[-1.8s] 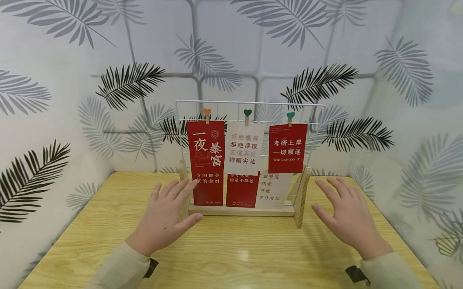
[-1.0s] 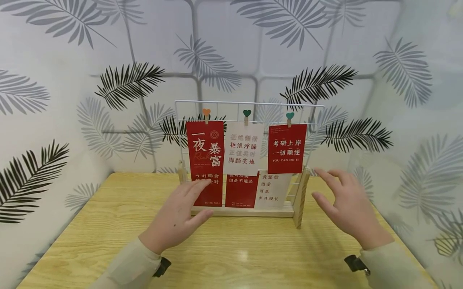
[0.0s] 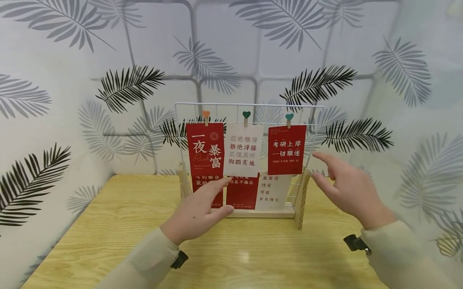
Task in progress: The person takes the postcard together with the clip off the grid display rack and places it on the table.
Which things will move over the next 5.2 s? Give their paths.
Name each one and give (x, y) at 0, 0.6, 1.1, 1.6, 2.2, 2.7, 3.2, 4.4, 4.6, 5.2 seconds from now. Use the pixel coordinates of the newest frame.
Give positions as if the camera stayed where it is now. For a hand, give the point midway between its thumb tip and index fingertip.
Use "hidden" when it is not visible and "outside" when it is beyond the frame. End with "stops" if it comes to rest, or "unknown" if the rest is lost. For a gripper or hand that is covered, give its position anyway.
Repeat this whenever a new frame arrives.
left hand: (235, 188) (244, 184) (250, 179) (257, 172) (264, 168) (267, 164) (268, 161) (271, 153) stops
right hand: (306, 163) (301, 155) (299, 146) (296, 137) (296, 131) (292, 126) (288, 121) (285, 119) stops

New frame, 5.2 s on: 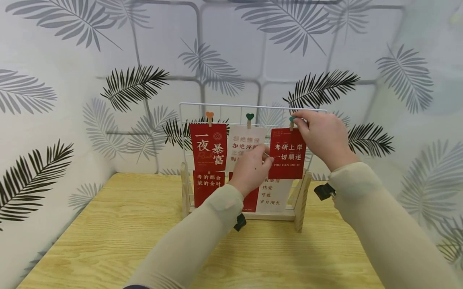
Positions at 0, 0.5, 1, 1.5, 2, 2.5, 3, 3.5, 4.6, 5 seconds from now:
red "You can do it" postcard: (288, 153) (286, 154) (286, 154) (286, 154) (285, 155) (284, 156) (285, 158) (285, 166) (281, 183) (282, 188)
teal heart clip: (292, 121) (292, 121) (292, 123) (292, 125) (293, 125) (296, 125) (300, 129) (304, 134) (312, 153) (317, 162)
left hand: (271, 155) (270, 155) (269, 155) (269, 155) (269, 156) (268, 158) (268, 160) (267, 166) (265, 182) (265, 187)
right hand: (289, 120) (290, 120) (291, 120) (292, 123) (292, 124) (296, 124) (300, 127) (303, 133) (310, 151) (315, 160)

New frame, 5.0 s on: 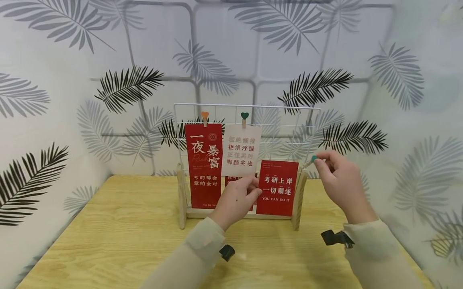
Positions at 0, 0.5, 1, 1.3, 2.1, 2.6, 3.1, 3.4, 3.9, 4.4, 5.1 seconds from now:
red "You can do it" postcard: (277, 188) (278, 196) (279, 204) (278, 208) (278, 214) (278, 221) (278, 227) (278, 232) (277, 235) (279, 239) (278, 241)
teal heart clip: (311, 161) (315, 173) (316, 181) (316, 183) (315, 191) (318, 196) (315, 203) (315, 208) (315, 211) (316, 214) (314, 216)
left hand: (260, 187) (261, 194) (262, 201) (262, 205) (262, 210) (263, 215) (263, 220) (264, 224) (263, 227) (264, 232) (263, 233)
right hand: (309, 159) (312, 170) (313, 177) (312, 178) (311, 185) (314, 190) (309, 198) (310, 202) (310, 206) stops

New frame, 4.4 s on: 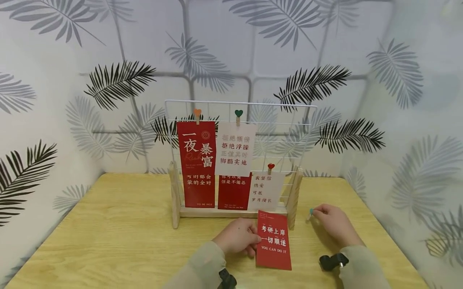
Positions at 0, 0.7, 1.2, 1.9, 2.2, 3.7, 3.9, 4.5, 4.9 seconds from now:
left hand: (259, 232) (257, 233) (256, 233) (257, 231) (259, 228) (261, 215) (260, 212) (257, 203) (256, 201)
right hand: (307, 207) (306, 209) (306, 209) (304, 203) (304, 196) (297, 185) (296, 184) (291, 183) (286, 180)

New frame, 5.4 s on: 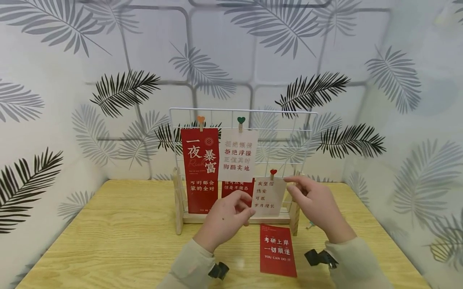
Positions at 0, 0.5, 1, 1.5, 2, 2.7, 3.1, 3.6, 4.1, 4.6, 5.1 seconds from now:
left hand: (254, 201) (247, 192) (241, 187) (235, 181) (227, 171) (224, 166) (225, 163) stops
right hand: (282, 180) (271, 173) (266, 164) (259, 155) (252, 145) (246, 130) (244, 126) (242, 124) stops

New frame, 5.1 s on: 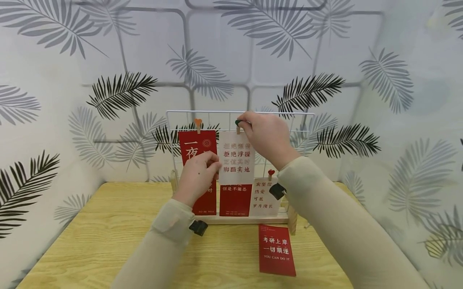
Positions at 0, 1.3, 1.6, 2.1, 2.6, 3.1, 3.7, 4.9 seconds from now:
white postcard with red and gray text: (237, 158) (235, 161) (236, 165) (237, 176) (235, 188) (234, 203) (235, 218) (233, 232)
dark green heart clip: (238, 125) (248, 133) (254, 139) (266, 148) (277, 154) (293, 168) (308, 186) (318, 201)
left hand: (224, 162) (222, 167) (222, 170) (223, 181) (222, 190) (221, 203) (222, 215) (221, 229)
right hand: (240, 124) (250, 131) (255, 137) (266, 145) (276, 152) (290, 165) (305, 182) (314, 195)

